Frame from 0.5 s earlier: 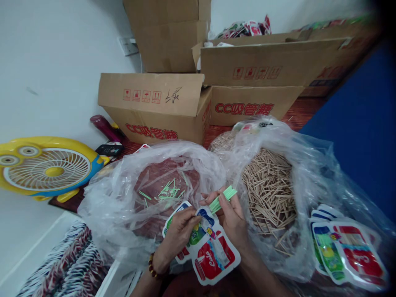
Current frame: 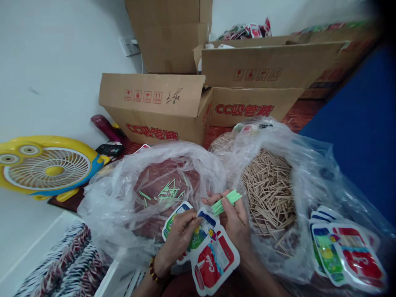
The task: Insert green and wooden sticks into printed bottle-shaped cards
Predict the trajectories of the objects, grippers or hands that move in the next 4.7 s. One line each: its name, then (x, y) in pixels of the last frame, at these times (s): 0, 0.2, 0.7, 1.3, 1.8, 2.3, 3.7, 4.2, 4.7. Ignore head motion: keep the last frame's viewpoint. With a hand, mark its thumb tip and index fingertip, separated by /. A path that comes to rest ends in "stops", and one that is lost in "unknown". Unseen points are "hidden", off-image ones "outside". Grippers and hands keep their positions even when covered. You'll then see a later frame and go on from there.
printed bottle-shaped card: (210, 250) (212, 251) (214, 251) (210, 235) (208, 219) (214, 224) (232, 247) stops
left hand: (199, 218)/(195, 231) (201, 218)/(194, 232) (202, 217)/(197, 230) (200, 211)/(201, 219) (196, 208)/(201, 215) (215, 221)/(211, 205) (239, 236)/(230, 243) stops
right hand: (223, 199)/(221, 198) (224, 197)/(223, 196) (221, 202)/(216, 200) (205, 208)/(195, 194) (216, 212)/(208, 205) (220, 212)/(220, 216) (275, 211)/(268, 208) (281, 210)/(274, 208) (271, 218)/(261, 215)

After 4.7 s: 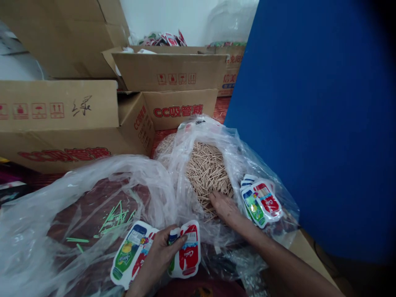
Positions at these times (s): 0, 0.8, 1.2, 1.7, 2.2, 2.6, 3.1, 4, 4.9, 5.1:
printed bottle-shaped card: (183, 250) (184, 253) (185, 253) (186, 252) (187, 252) (193, 245) (195, 248) (194, 231) (186, 216) (185, 216)
bunch of wooden sticks: hidden (221, 198) (219, 197) (220, 198) (218, 201) (222, 193) (207, 202) (200, 204) (191, 204) (190, 204)
left hand: (187, 236)/(182, 245) (190, 238)/(184, 248) (191, 237)/(184, 247) (191, 238)/(185, 247) (194, 238)/(190, 245) (198, 227)/(196, 234) (199, 228)/(197, 233) (197, 215)/(199, 216) (191, 214)/(187, 205) (189, 210)/(190, 206)
right hand: (217, 202)/(211, 202) (217, 199)/(214, 199) (216, 200)/(213, 200) (217, 203)/(215, 203) (214, 203)/(211, 205) (225, 190)/(223, 189) (208, 197)/(205, 198) (205, 196)/(196, 185) (192, 215)/(190, 207) (189, 214)/(190, 208)

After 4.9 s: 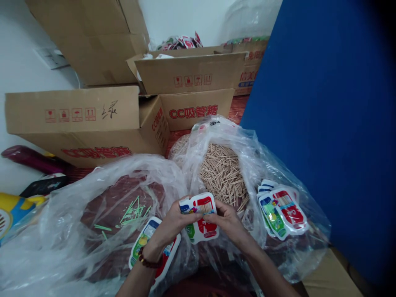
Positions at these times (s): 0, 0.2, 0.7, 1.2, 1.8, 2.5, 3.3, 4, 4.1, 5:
printed bottle-shaped card: (199, 218) (198, 217) (196, 217) (198, 223) (201, 229) (198, 229) (203, 234) (206, 245) stops
bunch of wooden sticks: (204, 206) (203, 206) (201, 206) (202, 211) (205, 214) (203, 217) (210, 226) (211, 230) (210, 231) (211, 233)
single wooden stick: hidden hidden hidden hidden hidden hidden (220, 200) (212, 206) stops
left hand: (204, 216)/(201, 207) (203, 212)/(204, 208) (202, 210)/(200, 210) (203, 215)/(201, 217) (201, 221)/(201, 219) (202, 218)/(202, 222) (210, 230)/(207, 234) (208, 227)/(209, 234) (206, 227)/(210, 231) (205, 227)/(208, 233)
right hand: (205, 217)/(203, 208) (203, 216)/(203, 210) (204, 214)/(205, 214) (205, 221)/(205, 217) (210, 221)/(211, 224) (241, 219)/(237, 219) (228, 191)/(230, 187) (215, 202)/(218, 199) (216, 201)/(220, 199) (214, 202)/(217, 199)

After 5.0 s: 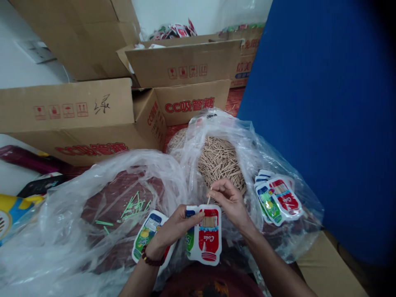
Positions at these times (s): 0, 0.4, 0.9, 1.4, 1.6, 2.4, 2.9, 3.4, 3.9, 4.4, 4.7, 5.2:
printed bottle-shaped card: (204, 234) (204, 233) (202, 231) (207, 216) (217, 210) (276, 201) (248, 196) hidden hidden hidden hidden hidden
bunch of wooden sticks: (210, 222) (211, 220) (208, 218) (214, 206) (227, 204) hidden hidden hidden hidden hidden hidden hidden
left hand: (204, 216)/(207, 223) (205, 214)/(207, 222) (203, 210)/(204, 218) (205, 211)/(198, 212) (212, 210)/(210, 209) (165, 227)/(168, 224) (143, 233)/(142, 231) (128, 239)/(126, 228) (143, 239)/(141, 233) (142, 240)/(140, 231) (141, 238)/(138, 229) (138, 239)/(138, 237)
right hand: (212, 192)/(214, 190) (209, 193)/(211, 193) (205, 202)/(203, 212) (211, 210)/(207, 205) (227, 206)/(224, 202) (262, 191)/(264, 180) (146, 214)/(142, 218) (135, 223)/(139, 226) (110, 225)/(115, 228) (106, 227)/(109, 228) (96, 227)/(101, 230) (144, 189)/(145, 190)

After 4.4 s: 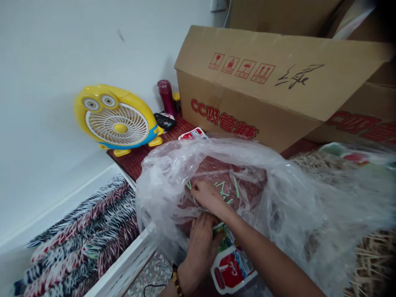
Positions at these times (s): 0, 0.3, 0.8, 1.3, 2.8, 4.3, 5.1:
bunch of green sticks: hidden hidden hidden (239, 184) (215, 179) (231, 189) (219, 184)
left hand: (218, 233)/(218, 222) (218, 231)/(218, 218) (218, 230)/(220, 230) (219, 231)/(220, 229) (218, 230)/(219, 230) (220, 228)/(218, 229) (217, 234)/(222, 234)
right hand: (195, 190)/(193, 191) (187, 183)/(185, 186) (238, 184)/(234, 184) (244, 191)/(241, 190) (221, 185)/(215, 182) (232, 195)/(224, 195) (218, 189)/(222, 192)

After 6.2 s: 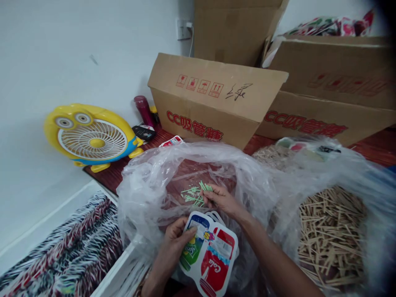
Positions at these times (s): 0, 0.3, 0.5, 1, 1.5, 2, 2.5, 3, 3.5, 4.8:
printed bottle-shaped card: (209, 253) (204, 247) (205, 255) (204, 264) (211, 268) (210, 267) (211, 264) (206, 263) (197, 260) (194, 255)
bunch of green sticks: (206, 188) (208, 196) (205, 206) (216, 201) (220, 206) (223, 214) (215, 219) hidden hidden hidden
left hand: (197, 229)/(198, 229) (196, 225)/(195, 230) (196, 225)/(195, 231) (194, 231)/(189, 243) (199, 235)/(197, 249) (198, 233)/(195, 247) (198, 231)/(197, 244) (193, 233)/(189, 247) (184, 240)/(184, 252) (184, 238)/(184, 248)
right hand: (204, 192)/(202, 196) (205, 200)/(208, 207) (205, 213)/(208, 219) (214, 206)/(212, 211) (219, 203)/(216, 204) (222, 211)/(220, 211) (216, 219)/(212, 211) (211, 195)/(202, 196) (201, 185)/(202, 186) (194, 196)/(194, 198)

